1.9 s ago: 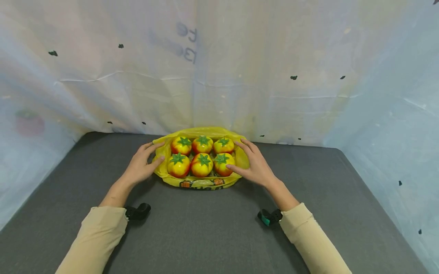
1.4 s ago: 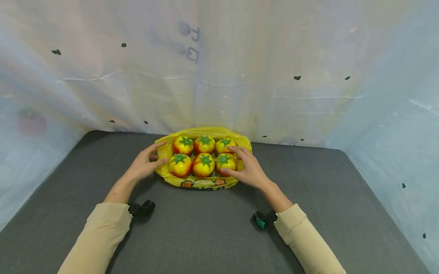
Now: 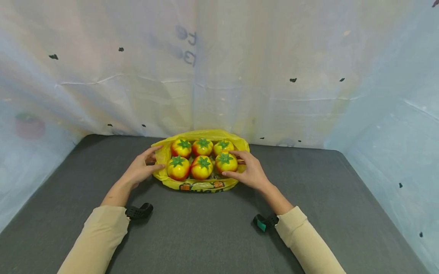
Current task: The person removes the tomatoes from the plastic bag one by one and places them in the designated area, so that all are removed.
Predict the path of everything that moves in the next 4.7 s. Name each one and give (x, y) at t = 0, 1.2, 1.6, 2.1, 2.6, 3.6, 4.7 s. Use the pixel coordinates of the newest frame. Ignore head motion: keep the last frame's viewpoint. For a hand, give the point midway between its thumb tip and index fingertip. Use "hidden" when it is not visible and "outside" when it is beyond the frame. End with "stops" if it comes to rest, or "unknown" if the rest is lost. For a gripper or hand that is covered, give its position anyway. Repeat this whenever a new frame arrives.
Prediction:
yellow-red tomato: (226, 164) (259, 142) (261, 145) (264, 149) (264, 151) stops
right hand: (224, 163) (256, 143) (259, 144) (263, 148) (262, 149) (220, 144) (220, 148)

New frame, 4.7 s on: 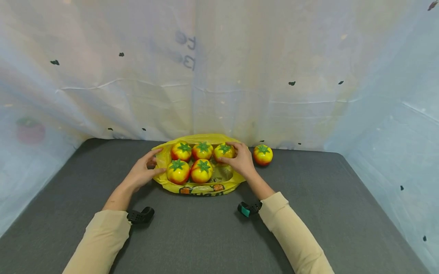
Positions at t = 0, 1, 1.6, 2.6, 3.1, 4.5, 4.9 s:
yellow-red tomato: (224, 152) (239, 149) (259, 147) (283, 148) (291, 154) stops
right hand: (220, 151) (235, 146) (255, 145) (280, 146) (288, 151) (277, 146) (257, 144)

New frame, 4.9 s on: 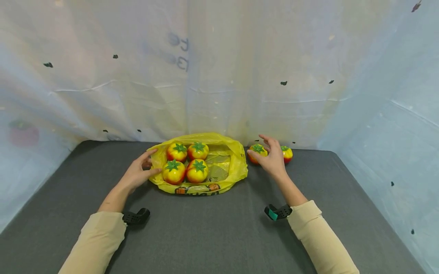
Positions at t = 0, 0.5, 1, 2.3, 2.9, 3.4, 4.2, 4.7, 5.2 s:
yellow-red tomato: (197, 171) (197, 171) (197, 171) (199, 170) (217, 164) (241, 160) (268, 164) (282, 166) (293, 166)
right hand: (252, 143) (229, 148) (207, 157) (194, 168) (213, 161) (237, 156) (265, 160) (279, 161) (291, 161)

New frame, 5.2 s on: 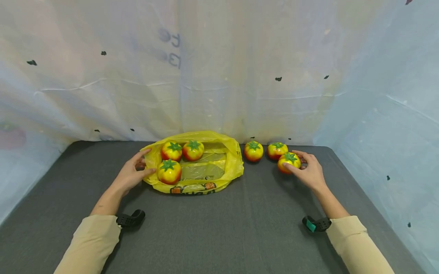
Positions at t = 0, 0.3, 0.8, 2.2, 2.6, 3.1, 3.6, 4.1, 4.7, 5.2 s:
yellow-red tomato: (289, 163) (294, 163) (300, 159) (299, 152) stops
right hand: (287, 158) (293, 158) (300, 155) (302, 146) (295, 142) (277, 141) (257, 140) (240, 140) (219, 140) (203, 143)

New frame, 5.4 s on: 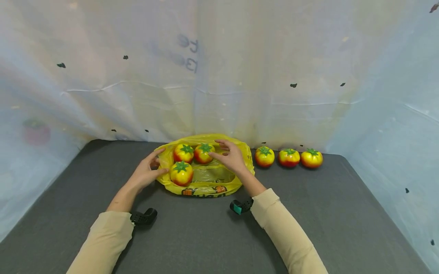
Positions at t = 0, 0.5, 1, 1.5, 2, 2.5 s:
yellow-red tomato: (204, 154) (205, 154) (205, 155) (211, 158) (220, 162) (230, 164)
right hand: (209, 147) (201, 149) (201, 152) (207, 156) (216, 160) (227, 162)

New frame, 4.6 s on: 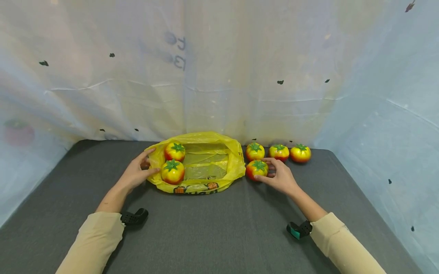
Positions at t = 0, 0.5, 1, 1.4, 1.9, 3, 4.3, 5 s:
yellow-red tomato: (173, 172) (173, 172) (173, 172) (173, 172) (173, 172) (173, 172) (174, 172) (184, 169)
right hand: (256, 169) (258, 166) (246, 153) (234, 149) (213, 148) (179, 162) (172, 172) (181, 169)

